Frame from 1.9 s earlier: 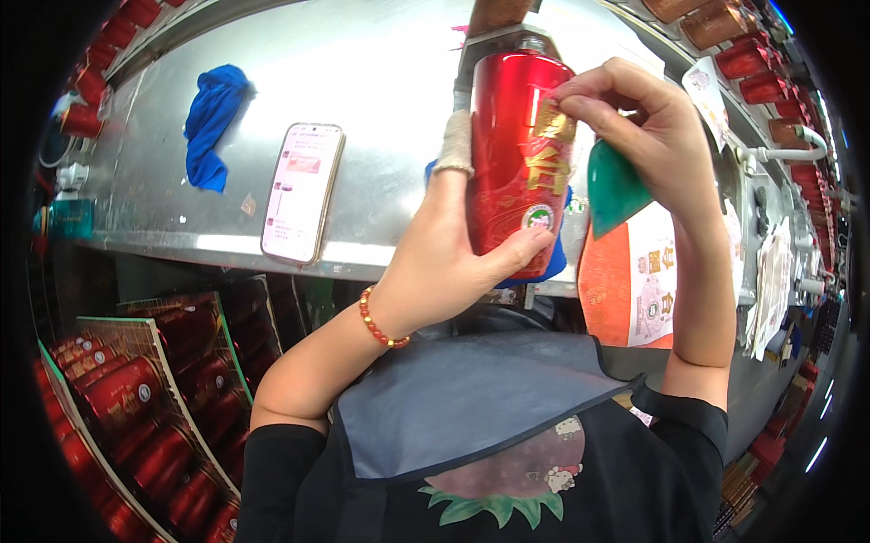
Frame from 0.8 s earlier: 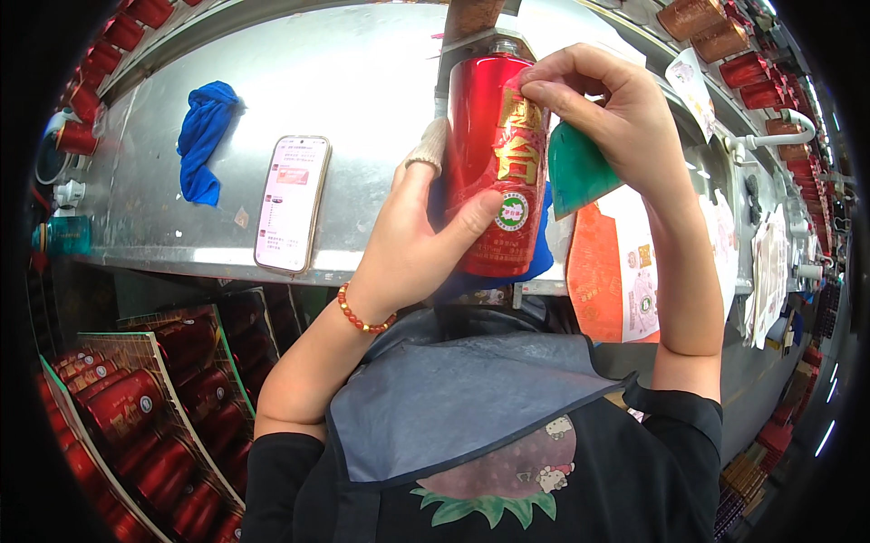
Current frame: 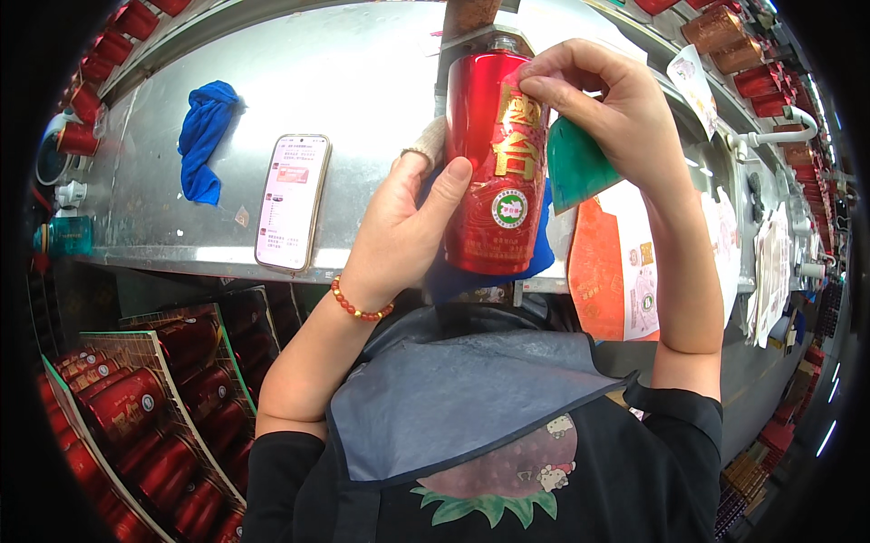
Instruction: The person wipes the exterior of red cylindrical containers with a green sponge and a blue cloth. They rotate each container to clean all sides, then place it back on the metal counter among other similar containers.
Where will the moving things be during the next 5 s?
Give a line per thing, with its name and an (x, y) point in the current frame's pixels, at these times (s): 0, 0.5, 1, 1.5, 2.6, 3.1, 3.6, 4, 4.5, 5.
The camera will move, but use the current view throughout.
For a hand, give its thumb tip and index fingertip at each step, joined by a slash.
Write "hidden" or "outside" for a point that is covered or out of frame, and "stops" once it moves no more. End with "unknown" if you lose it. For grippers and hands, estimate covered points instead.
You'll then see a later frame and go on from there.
green plastic scraper: (578, 163) (580, 163) (580, 160) (581, 158) (614, 178) (570, 281) (567, 277) (556, 277) (573, 231) (570, 202)
left hand: (462, 163)/(463, 132) (478, 178)/(465, 129) (476, 167)/(468, 131) (486, 195)/(462, 131) (450, 183)/(444, 137) (490, 223)/(451, 141) (479, 84)/(465, 83) (520, 70)/(479, 64) (481, 60)/(471, 73) (478, 90)/(462, 82)
right hand: (533, 87)/(529, 80) (529, 86)/(526, 79) (528, 84)/(525, 74) (530, 79)/(529, 74) (580, 103)/(565, 88) (522, 226)/(519, 151) (519, 217)/(518, 152) (511, 214)/(513, 152) (543, 156)/(518, 133) (532, 129)/(519, 109)

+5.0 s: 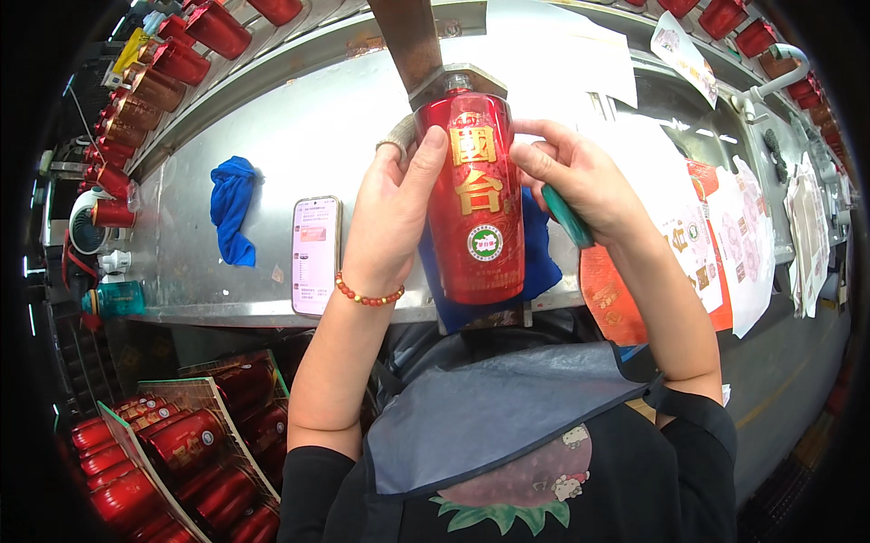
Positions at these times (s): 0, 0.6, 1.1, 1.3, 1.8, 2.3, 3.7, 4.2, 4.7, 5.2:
green plastic scraper: (565, 216) (565, 214) (550, 93) (520, 92) (512, 93) (514, 102) (526, 307) (584, 251) (560, 279) (579, 227)
left hand: (443, 135)/(439, 124) (457, 134)/(443, 123) (482, 145)/(450, 122) (485, 149)/(457, 126) (486, 151)/(459, 122) (482, 150)/(451, 128) (476, 346)/(425, 196) (504, 278)/(427, 170) (508, 298)/(427, 170) (476, 217)/(436, 154)
right hand: (506, 156)/(502, 134) (500, 154)/(502, 129) (540, 90)/(525, 47) (508, 99)/(501, 70) (508, 109)/(498, 74) (510, 109)/(508, 83) (562, 302)/(527, 303) (571, 269)/(556, 243) (566, 286)/(539, 253) (569, 239)/(567, 203)

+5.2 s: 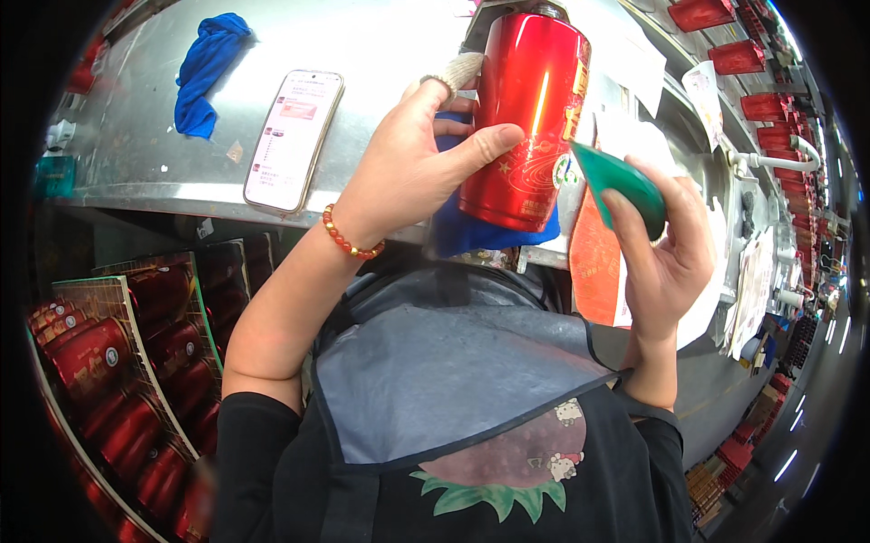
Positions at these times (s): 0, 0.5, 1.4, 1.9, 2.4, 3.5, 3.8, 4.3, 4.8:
red bottle with gold lettering: (525, 119) (527, 117) (525, 121) (526, 119) (525, 119) (518, 125) (518, 125) (517, 132) (510, 128)
green plastic scraper: (620, 187) (477, 299) (627, 193) (496, 257) (564, 194) (578, 149) (561, 149) (594, 84) (623, 34)
left hand: (518, 140)/(476, 71) (386, 121)/(430, 86) (506, 134)/(478, 74) (445, 129)/(471, 94) (445, 138)/(474, 93) (519, 241)/(484, 80) (515, 238)/(482, 77) (524, 237)/(481, 84) (516, 246)/(479, 85)
right hand: (602, 196)/(620, 161) (515, 307)/(486, 282) (615, 210)/(627, 168) (539, 281)/(497, 239) (584, 227)/(556, 175) (603, 165)/(601, 124) (591, 179)/(580, 125) (591, 95)/(589, 70) (601, 50)/(603, 29)

